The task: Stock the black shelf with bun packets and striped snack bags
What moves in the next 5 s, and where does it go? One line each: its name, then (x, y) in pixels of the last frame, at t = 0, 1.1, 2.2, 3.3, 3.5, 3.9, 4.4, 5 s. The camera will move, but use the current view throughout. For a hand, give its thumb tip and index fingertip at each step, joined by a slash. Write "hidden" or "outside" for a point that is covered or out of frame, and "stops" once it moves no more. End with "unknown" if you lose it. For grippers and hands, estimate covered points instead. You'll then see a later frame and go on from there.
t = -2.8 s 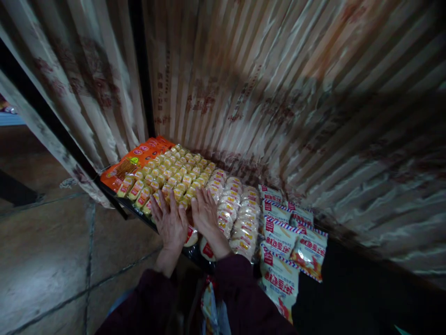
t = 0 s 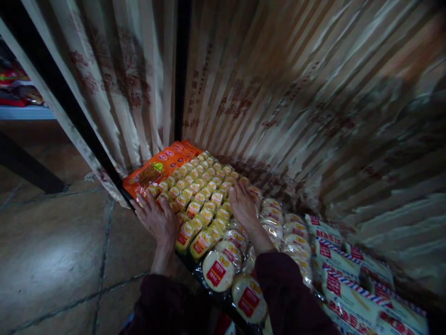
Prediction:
left hand: (162, 198)/(148, 189) (161, 196)/(153, 187) (181, 203)/(178, 186) (260, 283)/(262, 264) (261, 282)/(262, 262) (250, 282)/(258, 267) (249, 278)/(252, 264) (291, 318)/(305, 308)
right hand: (232, 188)/(234, 181) (220, 198)/(220, 187) (230, 295)/(236, 267) (268, 320)/(281, 294) (269, 320)/(281, 293) (268, 323)/(282, 297) (268, 320)/(282, 299) outside/(314, 333)

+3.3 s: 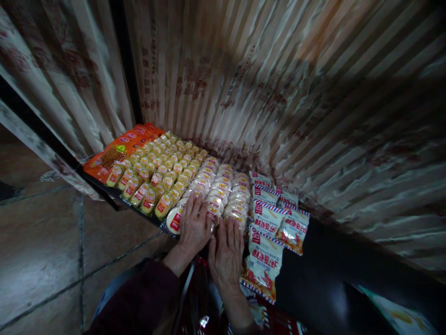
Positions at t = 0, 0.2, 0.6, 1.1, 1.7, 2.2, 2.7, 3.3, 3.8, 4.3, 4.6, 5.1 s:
left hand: (208, 215)/(210, 203) (209, 214)/(210, 202) (199, 213)/(204, 203) (200, 213)/(203, 204) (224, 227)/(232, 218) (221, 226)/(231, 220) (221, 228)/(230, 222) (234, 239)/(244, 232) (259, 269)/(266, 255) (269, 281)/(273, 260) (274, 284)/(276, 262) (275, 290)/(278, 265)
right hand: (214, 236)/(220, 216) (214, 236)/(221, 217) (213, 237)/(221, 218) (215, 237)/(223, 221) (228, 248)/(234, 228) (227, 248)/(233, 227) (223, 247)/(229, 226) (251, 249)/(255, 228) (276, 260)/(282, 239) (282, 258)/(286, 240) (283, 248)/(283, 235) (285, 247)/(281, 235)

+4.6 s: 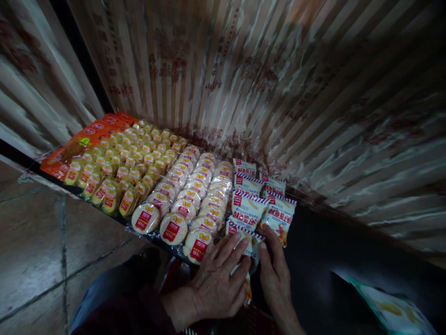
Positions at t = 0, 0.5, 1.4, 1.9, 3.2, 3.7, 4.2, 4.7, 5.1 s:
striped shrimp snack bag: (240, 256) (241, 255) (239, 253) (238, 254) (240, 255) (238, 248) (236, 245) (237, 247) (239, 250)
left hand: (247, 284)/(251, 259) (250, 289)/(255, 262) (246, 281)/(256, 253) (242, 281)/(261, 259) (249, 282)/(259, 259) (242, 267)/(256, 248) (240, 269)/(256, 247) (243, 271)/(257, 247) (231, 258)/(246, 243)
right hand: (262, 243)/(265, 227) (263, 242)/(263, 227) (262, 246)/(266, 230) (270, 248)/(270, 231) (264, 249)/(268, 233) (262, 245)/(266, 230) (258, 248)/(256, 234) (259, 249)/(259, 234) (266, 253)/(265, 236)

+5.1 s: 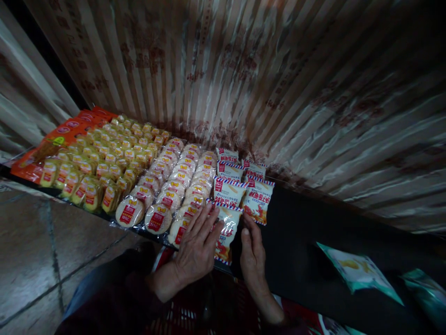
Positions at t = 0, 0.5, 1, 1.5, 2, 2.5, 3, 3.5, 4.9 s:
left hand: (211, 238)/(224, 223) (209, 248)/(222, 233) (227, 244)/(237, 226) (246, 227)/(247, 207) (266, 261)/(282, 234) (256, 254)/(259, 221) (256, 250)/(258, 220) (259, 252)/(258, 226) (262, 263)/(264, 233)
right hand: (244, 230)/(245, 216) (244, 234)/(244, 222) (253, 228)/(250, 215) (265, 225)/(260, 214) (281, 223)/(276, 211) (278, 215)/(272, 207) (277, 214)/(269, 208) (276, 210)/(269, 206) (274, 210)/(268, 206)

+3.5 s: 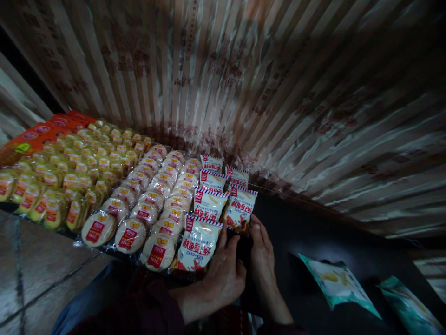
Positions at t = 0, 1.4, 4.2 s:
left hand: (237, 267)/(238, 237) (240, 280)/(243, 246) unknown

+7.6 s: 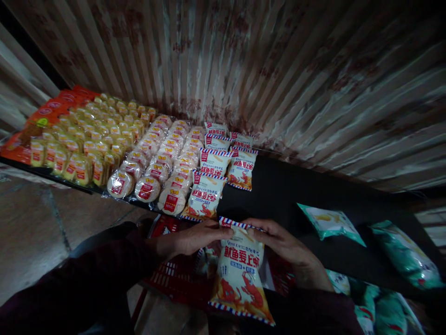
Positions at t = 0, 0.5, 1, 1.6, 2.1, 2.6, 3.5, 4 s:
striped shrimp snack bag: (240, 271) (268, 240) (260, 220) (256, 200) (254, 193) (263, 186) (262, 187) (255, 212)
left hand: (235, 234)/(235, 241) (261, 204)/(262, 214) (268, 209)/(259, 209) (257, 194)/(251, 193) (254, 187)/(252, 187) (247, 196)/(242, 179) (258, 201)/(250, 182) (269, 220)/(260, 207)
right hand: (247, 231)/(236, 232) (264, 199)/(259, 201) (269, 189)/(266, 191) (284, 184)/(265, 186) (270, 205)/(254, 188) (274, 195)/(264, 183) (283, 204)/(269, 183) (274, 213)/(261, 201)

